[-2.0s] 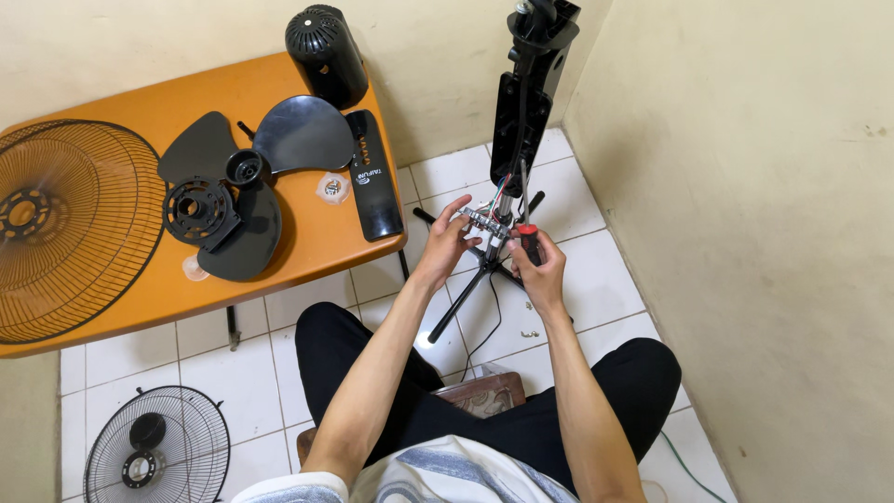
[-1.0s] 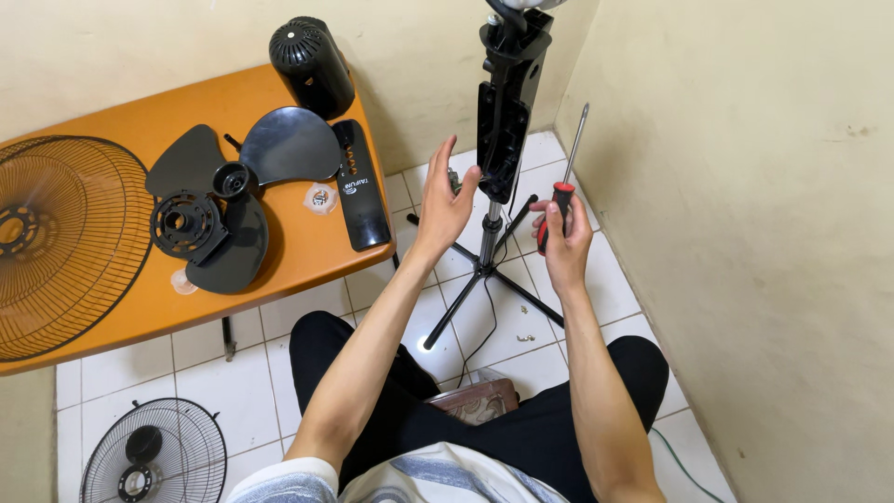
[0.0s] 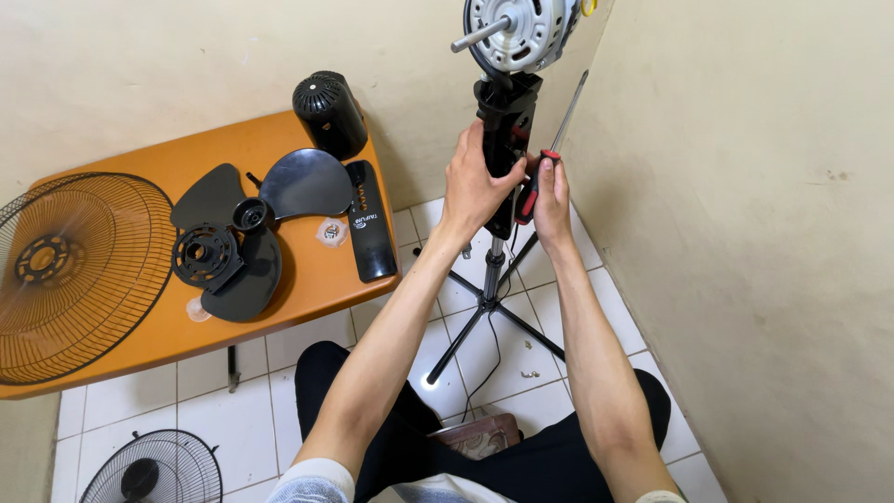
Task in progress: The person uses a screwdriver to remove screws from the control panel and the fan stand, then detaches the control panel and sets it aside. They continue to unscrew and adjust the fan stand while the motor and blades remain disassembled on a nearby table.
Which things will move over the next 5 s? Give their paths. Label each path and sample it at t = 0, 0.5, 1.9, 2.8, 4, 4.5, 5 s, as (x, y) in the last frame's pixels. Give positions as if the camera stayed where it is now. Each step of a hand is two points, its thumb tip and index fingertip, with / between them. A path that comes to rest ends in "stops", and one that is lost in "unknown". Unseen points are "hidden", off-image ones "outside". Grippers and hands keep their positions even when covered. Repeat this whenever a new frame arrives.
red and black screwdriver: (549, 156) (564, 162) (595, 167) (592, 165) (587, 178) (580, 178) (595, 172)
left hand: (521, 162)/(485, 117) (523, 153)/(481, 103) (520, 131)/(509, 99) (518, 134)/(501, 98) (513, 148)/(493, 113) stops
right hand: (549, 162)/(530, 156) (556, 171)/(553, 168) (595, 178)/(593, 176) (614, 170)/(594, 173) (636, 196)/(603, 179) (607, 196)/(591, 174) (635, 179)/(652, 157)

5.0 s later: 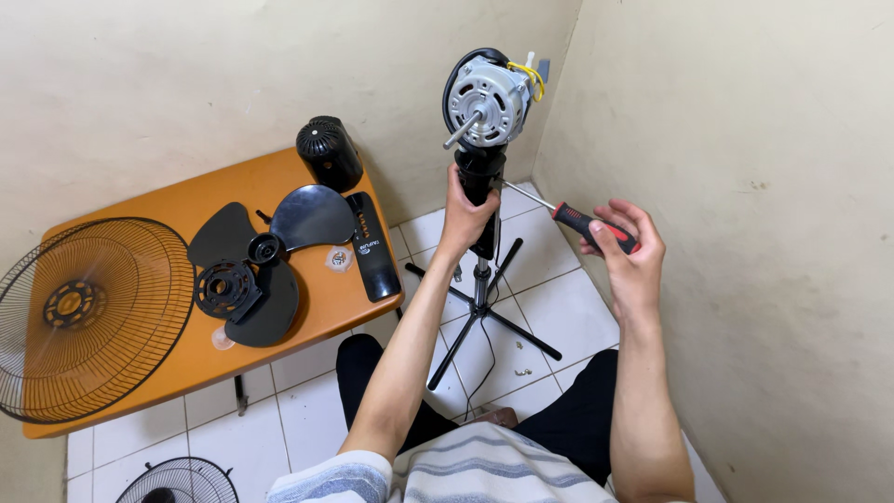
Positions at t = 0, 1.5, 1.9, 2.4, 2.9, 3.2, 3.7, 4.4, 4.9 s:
right hand: (597, 220)/(610, 199) (606, 236)/(605, 232) (592, 244)/(609, 224) (594, 241)/(613, 222) (593, 240)/(614, 221) (606, 239)/(612, 229) (609, 237)/(614, 236) (587, 252)/(609, 221) (592, 243)/(616, 229)

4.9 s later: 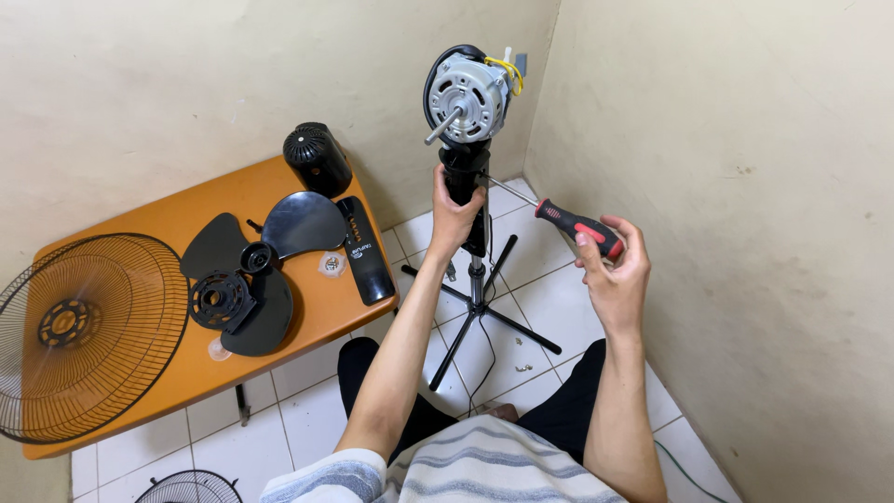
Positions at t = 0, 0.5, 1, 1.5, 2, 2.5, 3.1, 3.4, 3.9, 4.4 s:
right hand: (581, 234)/(604, 219) (593, 231)/(595, 218) (581, 257)/(579, 236) (599, 228)/(607, 211) (586, 231)/(602, 213) (596, 228)/(598, 218) (590, 231)/(595, 218) (589, 233)/(607, 208) (593, 235)/(601, 220) (602, 227)/(594, 222)

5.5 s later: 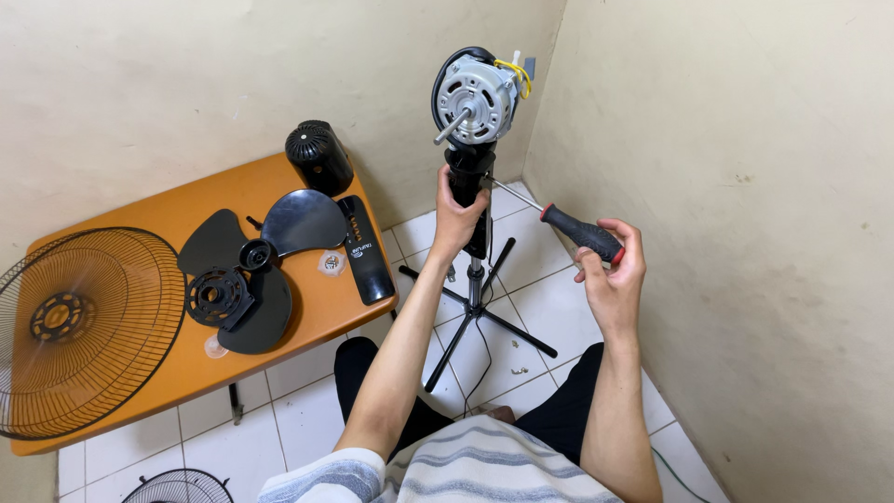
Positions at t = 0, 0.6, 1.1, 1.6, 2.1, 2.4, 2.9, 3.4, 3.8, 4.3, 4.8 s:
red and black screwdriver: (553, 215) (554, 211) (551, 211) (553, 214) (558, 213) (551, 214) (544, 218) (532, 230) (512, 241) (482, 238) (465, 247)
black fan stand with motor: (471, 201) (472, 200) (472, 199) (472, 203) (477, 198) (474, 204) (469, 205) (460, 209) (441, 217) (413, 220) (406, 226)
left hand: (485, 191)/(464, 162) (487, 190)/(467, 161) (488, 190)/(462, 156) (487, 193)/(462, 159) (490, 190)/(467, 158) (485, 194)/(466, 164) (482, 198)/(463, 171) (472, 201)/(453, 174) (452, 209)/(429, 173) (421, 211)/(393, 181) (415, 216)/(392, 188)
right hand: (584, 248)/(599, 223) (591, 238)/(607, 222) (587, 236)/(613, 220) (593, 230)/(600, 223) (592, 235)/(611, 222) (584, 240)/(604, 224) (577, 239)/(597, 227) (555, 260)/(582, 233) (544, 276)/(541, 263) (509, 275)/(533, 242) (492, 282)/(515, 242)

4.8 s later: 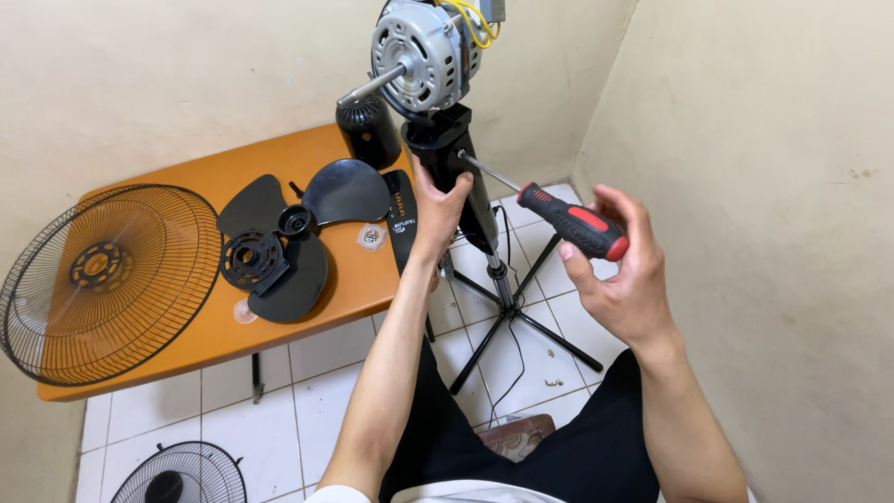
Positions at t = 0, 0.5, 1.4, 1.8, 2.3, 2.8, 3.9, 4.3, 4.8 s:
red and black screwdriver: (535, 197) (561, 206) (572, 204) (564, 203) (571, 200) (615, 190) (664, 308) (668, 242) (642, 185)
black fan stand with motor: (455, 186) (476, 185) (482, 192) (473, 190) (480, 184) (504, 184) (553, 300) (538, 233) (553, 147)
left hand: (467, 175)/(443, 141) (487, 177)/(465, 134) (493, 181)/(469, 141) (487, 179)/(456, 138) (493, 176)/(466, 137) (520, 168)/(493, 128) (569, 301)/(549, 271) (560, 219)/(540, 204) (566, 129)/(540, 88)
right hand: (565, 245)/(603, 192) (596, 265)/(612, 236) (609, 251)/(647, 222) (604, 251)/(641, 219) (620, 244)/(610, 231) (664, 228)/(699, 199) (695, 333)/(694, 313) (697, 265)/(693, 246) (647, 175)/(614, 200)

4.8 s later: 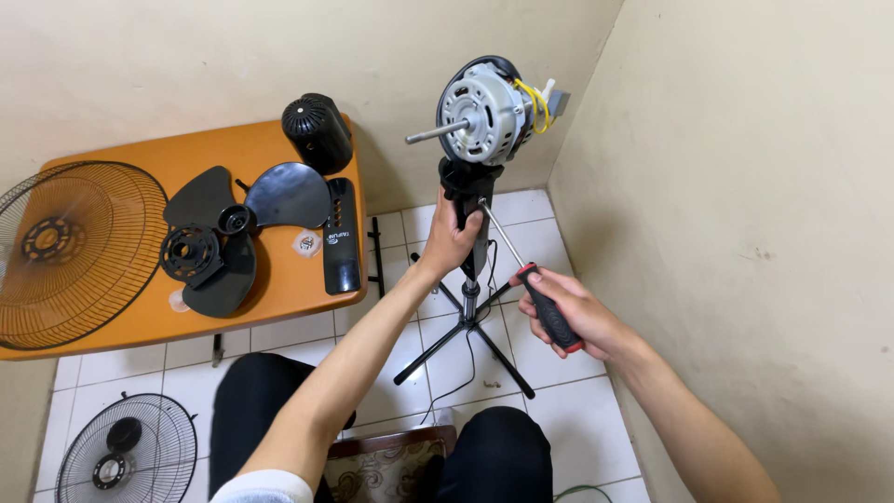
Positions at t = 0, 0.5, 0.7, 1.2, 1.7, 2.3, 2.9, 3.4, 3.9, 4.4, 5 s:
red and black screwdriver: (531, 277) (544, 243) (546, 187) (534, 206) (527, 225) (510, 226) (505, 243) (513, 235) (507, 223) (490, 204) (489, 197)
black fan stand with motor: (469, 224) (485, 197) (466, 170) (468, 174) (468, 190) (458, 185) (454, 199) (454, 196) (444, 186) (426, 183) (425, 179)
left hand: (480, 210)/(461, 169) (495, 189)/(484, 153) (479, 160)/(467, 135) (482, 164)/(471, 132) (485, 179)/(483, 146) (469, 176)/(468, 150) (464, 189)/(464, 165) (473, 178)/(473, 157) (469, 165)/(463, 146) (443, 161)/(438, 143) (435, 162)/(425, 132)
right hand: (532, 272)/(511, 284) (546, 232)/(525, 249) (540, 184)/(531, 198) (527, 196)/(521, 222) (520, 217)/(519, 241) (509, 223)/(492, 223) (497, 245)/(489, 237) (503, 237)/(499, 222) (494, 226)/(491, 212) (498, 201)/(480, 193) (493, 211)/(493, 190)

